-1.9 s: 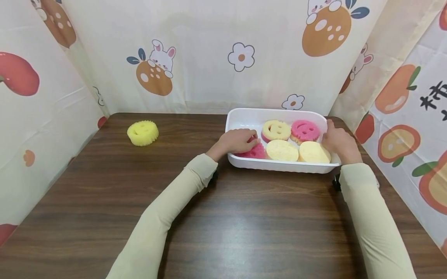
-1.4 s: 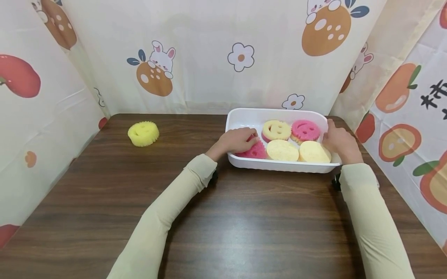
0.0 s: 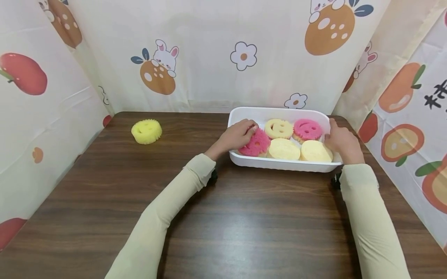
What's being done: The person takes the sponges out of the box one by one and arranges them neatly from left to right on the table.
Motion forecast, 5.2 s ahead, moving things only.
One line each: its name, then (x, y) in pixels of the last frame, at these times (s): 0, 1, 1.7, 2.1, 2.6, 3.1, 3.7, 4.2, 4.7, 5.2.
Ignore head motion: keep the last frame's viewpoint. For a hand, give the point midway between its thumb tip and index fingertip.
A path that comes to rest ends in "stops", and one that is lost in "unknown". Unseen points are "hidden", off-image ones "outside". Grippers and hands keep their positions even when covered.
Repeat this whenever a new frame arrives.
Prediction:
pink-topped smiley sponge: (256, 143) (256, 137) (254, 133) (252, 132) (248, 129) (243, 125) (231, 122) (221, 122) (213, 123) (202, 125)
left hand: (257, 130) (257, 122) (254, 118) (250, 117) (245, 113) (239, 107) (226, 105) (215, 106) (205, 109) (194, 111)

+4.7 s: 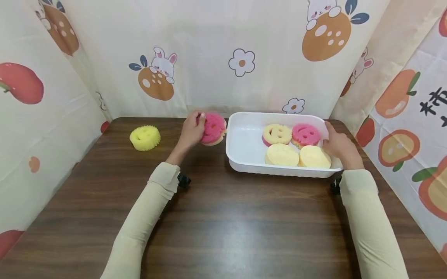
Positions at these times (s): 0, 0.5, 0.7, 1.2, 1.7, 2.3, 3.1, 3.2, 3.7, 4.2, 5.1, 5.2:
pink-topped smiley sponge: (212, 129) (201, 130) (198, 132) (196, 132) (193, 132) (187, 134) (183, 136) (182, 136) stops
left hand: (204, 115) (193, 117) (191, 118) (187, 119) (181, 122) (174, 123) (170, 125) (170, 126) (168, 128) stops

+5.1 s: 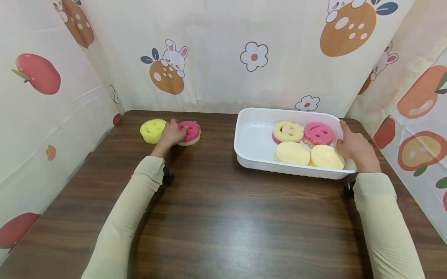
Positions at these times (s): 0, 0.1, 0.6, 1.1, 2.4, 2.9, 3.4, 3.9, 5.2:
left hand: (180, 124) (180, 124) (180, 124) (180, 124) (186, 117) (192, 107) (200, 100) (211, 96) (237, 90)

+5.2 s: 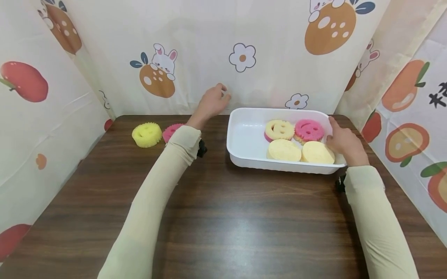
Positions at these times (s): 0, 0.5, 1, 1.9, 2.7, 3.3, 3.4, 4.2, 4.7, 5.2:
left hand: (227, 91) (233, 94) (241, 97) (253, 96) (262, 94) (265, 95) (265, 95) (269, 100) (270, 105) (272, 108)

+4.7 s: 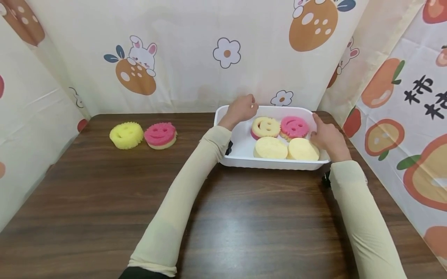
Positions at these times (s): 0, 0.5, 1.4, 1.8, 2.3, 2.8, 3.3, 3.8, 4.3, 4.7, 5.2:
left hand: (256, 103) (258, 106) (258, 112) (259, 112) (259, 118) (260, 121) stops

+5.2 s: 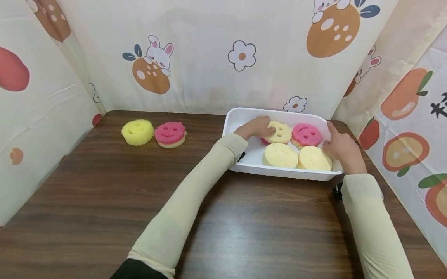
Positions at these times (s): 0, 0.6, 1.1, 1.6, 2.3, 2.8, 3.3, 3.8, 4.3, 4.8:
yellow-topped smiley sponge with pink base: (277, 133) (278, 132) (278, 131) (279, 130) (278, 130) (278, 128) (279, 127) (278, 125) (278, 122) (280, 118)
left hand: (272, 129) (274, 127) (275, 125) (277, 122) (276, 118) (275, 115) (276, 114) (275, 112) (275, 108) (277, 104)

